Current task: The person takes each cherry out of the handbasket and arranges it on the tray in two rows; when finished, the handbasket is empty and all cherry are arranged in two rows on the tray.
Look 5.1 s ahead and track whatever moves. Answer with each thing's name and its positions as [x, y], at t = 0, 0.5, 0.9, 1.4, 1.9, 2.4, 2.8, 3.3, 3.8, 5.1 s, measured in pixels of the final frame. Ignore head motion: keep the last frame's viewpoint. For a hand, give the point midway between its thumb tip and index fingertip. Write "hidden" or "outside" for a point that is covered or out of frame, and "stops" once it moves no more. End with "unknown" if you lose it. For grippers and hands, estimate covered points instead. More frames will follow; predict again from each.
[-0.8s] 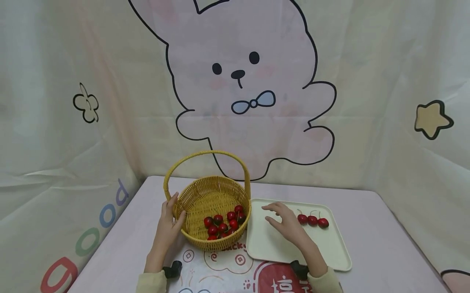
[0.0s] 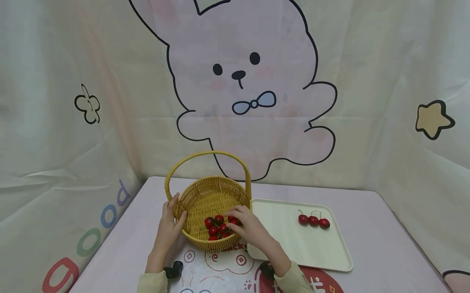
dark red cherry with stem: [209, 222] [209, 222] [209, 222] [209, 222] [209, 222] [208, 222] [208, 217] [208, 210] [213, 208] [249, 204]
right hand: [228, 222] [217, 222] [213, 219] [209, 220] [208, 222] [208, 223] [207, 218] [208, 212] [214, 211] [252, 206]

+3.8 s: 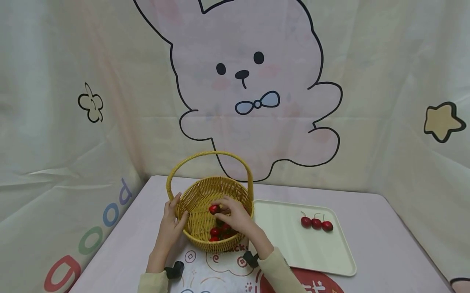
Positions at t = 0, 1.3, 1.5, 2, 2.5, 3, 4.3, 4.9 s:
dark red cherry with stem: [214, 209] [251, 205] [258, 204] [273, 204] [285, 210] [292, 214] [296, 217] [296, 219]
right hand: [216, 211] [254, 207] [260, 208] [276, 207] [289, 212] [296, 216] [299, 218] [290, 214]

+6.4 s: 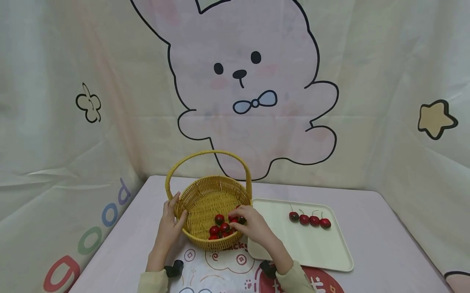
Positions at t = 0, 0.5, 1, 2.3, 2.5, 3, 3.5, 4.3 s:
red cherry with stem: [214, 231] [214, 231] [214, 231] [209, 221] [210, 217] [211, 211] [221, 209] [253, 202]
right hand: [232, 222] [221, 224] [215, 229] [210, 224] [210, 220] [211, 214] [222, 212] [254, 204]

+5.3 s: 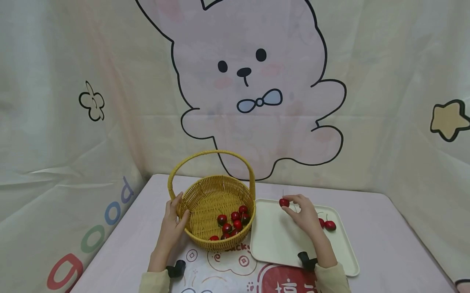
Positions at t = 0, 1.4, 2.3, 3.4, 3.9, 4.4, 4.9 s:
red cherry with stem: [283, 203] [290, 216] stops
right hand: [287, 205] [293, 216] [294, 217] [295, 214] [289, 208] [273, 210] [250, 220]

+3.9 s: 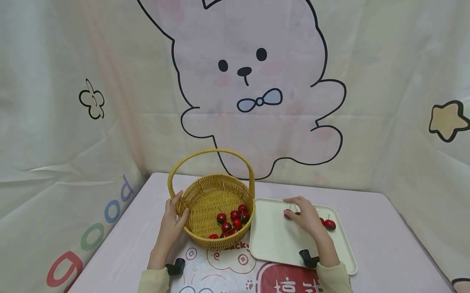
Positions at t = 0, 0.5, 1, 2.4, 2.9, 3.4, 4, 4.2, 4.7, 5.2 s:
red cherry with stem: [214, 237] [214, 237] [214, 237] [214, 237] [211, 237] [211, 237] [210, 235] [211, 233] [209, 225] [215, 217]
right hand: [288, 207] [272, 209] [250, 219] [215, 236] [213, 238] [213, 239] [212, 237] [211, 234] [210, 228] [216, 219]

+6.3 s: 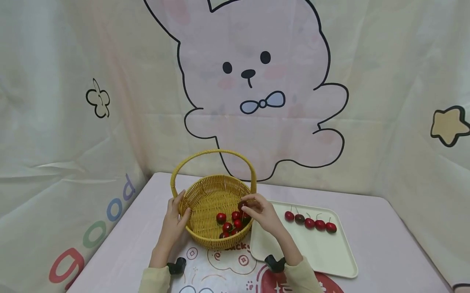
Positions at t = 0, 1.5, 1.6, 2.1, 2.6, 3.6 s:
red cherry with stem: [242, 205] [277, 204] [277, 206] [280, 211] stops
right hand: [246, 205] [280, 206] [281, 207] [283, 212] stops

